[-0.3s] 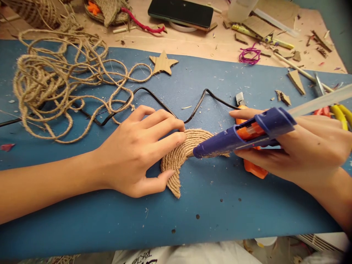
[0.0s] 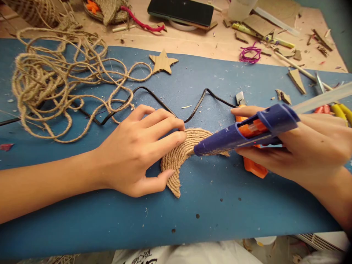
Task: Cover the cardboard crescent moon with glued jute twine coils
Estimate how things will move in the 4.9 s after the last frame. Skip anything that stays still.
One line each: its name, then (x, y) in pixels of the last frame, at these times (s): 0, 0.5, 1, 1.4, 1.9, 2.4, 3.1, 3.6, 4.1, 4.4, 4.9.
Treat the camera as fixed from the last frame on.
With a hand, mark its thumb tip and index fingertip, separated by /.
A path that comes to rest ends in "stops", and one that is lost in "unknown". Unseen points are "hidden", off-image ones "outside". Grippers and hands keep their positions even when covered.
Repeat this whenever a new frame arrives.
blue hot glue gun: (250, 131) (252, 130) (255, 128) (257, 126) (261, 124) (267, 126) (279, 115) (316, 65) (232, 36) (235, 48) (239, 51)
loose tangle of jute twine: (62, 79) (62, 79) (62, 79) (62, 79) (62, 79) (62, 79) (62, 79) (62, 79) (62, 79) (62, 79) (85, 93)
left hand: (171, 165)/(186, 143) (171, 164)/(185, 142) (172, 165)/(184, 142) (173, 164)/(185, 142) (173, 164)/(185, 142) (172, 165)/(185, 141) (172, 165)/(186, 142) (173, 167)/(188, 144) (176, 183)/(196, 164) (157, 134)/(153, 121) (97, 78)/(98, 76)
right hand: (232, 137)/(238, 117) (234, 134)/(245, 123) (236, 139)/(243, 115) (237, 139)/(245, 111) (240, 136)/(244, 106) (247, 137)/(252, 103) (251, 130)/(254, 112) (278, 82)/(312, 66) (219, 46)/(245, 33) (232, 60)/(247, 52) (269, 92)/(270, 78)

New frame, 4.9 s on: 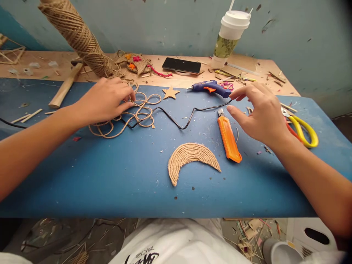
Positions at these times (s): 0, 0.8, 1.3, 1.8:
loose tangle of jute twine: (124, 110) (121, 105) (120, 106) (114, 108)
left hand: (135, 101)/(132, 101) (162, 55)/(166, 39) unknown
right hand: (231, 107)/(230, 100) (153, 73)/(160, 73) (178, 86)/(173, 84) (158, 106)/(156, 105)

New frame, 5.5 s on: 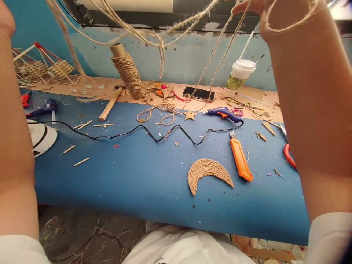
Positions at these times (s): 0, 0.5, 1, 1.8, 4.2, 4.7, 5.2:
loose tangle of jute twine: hidden hidden (138, 92) (163, 105) (164, 93) (166, 109) (172, 118)

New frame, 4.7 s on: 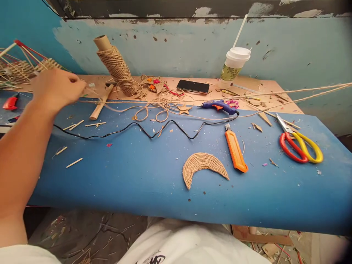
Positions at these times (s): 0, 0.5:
loose tangle of jute twine: (159, 104) (165, 114)
left hand: (75, 65)/(80, 86) (156, 113)/(155, 111)

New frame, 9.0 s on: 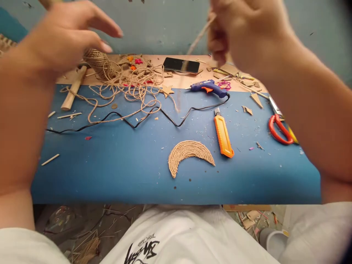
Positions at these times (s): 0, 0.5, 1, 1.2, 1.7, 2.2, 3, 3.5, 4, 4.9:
loose tangle of jute twine: (135, 88) (144, 88) (140, 103) (142, 97) (139, 94) (142, 97) stops
left hand: (123, 53)/(136, 34) (155, 97)/(150, 113) (193, 133)/(185, 135) (200, 130)/(193, 134) (202, 126)/(201, 131) (182, 151)/(181, 152) (184, 160)/(179, 159) (180, 165)/(180, 161) (182, 164)/(179, 162) (181, 162)/(185, 158)
right hand: outside/(202, 21) (200, 101)/(196, 99) (196, 150)/(189, 152) (206, 148)/(198, 149) (202, 146)/(197, 147) (200, 151)/(199, 153) (195, 154)/(198, 154) (194, 156)/(200, 158) (193, 157)/(201, 159) (194, 153)/(195, 154)

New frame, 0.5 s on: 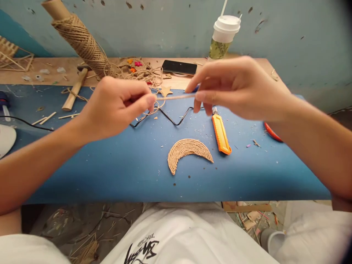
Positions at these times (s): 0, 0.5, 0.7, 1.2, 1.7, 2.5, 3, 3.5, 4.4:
loose tangle of jute twine: (144, 87) (140, 101) (142, 96) (139, 93) (142, 97) stops
left hand: (154, 96)/(149, 111) (190, 130)/(183, 132) (197, 127)/(191, 131) (200, 124)/(199, 129) (181, 148)/(180, 149) (182, 157)/(178, 157) (179, 162)/(179, 159) (180, 161)/(178, 160) (180, 160)/(183, 156)
right hand: (197, 99)/(192, 97) (194, 146)/(187, 148) (203, 143)/(196, 145) (199, 143)/(195, 144) (198, 149)/(197, 150) (193, 151)/(197, 152) (193, 154)/(198, 155) (192, 154)/(199, 157) (192, 151)/(193, 152)

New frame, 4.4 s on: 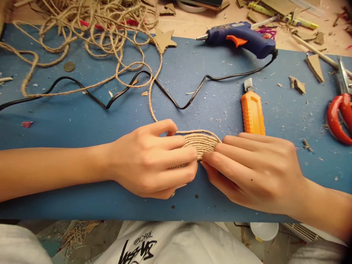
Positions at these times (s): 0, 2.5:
loose tangle of jute twine: (102, 37) (89, 21)
thin wooden stick: (326, 59) (351, 150)

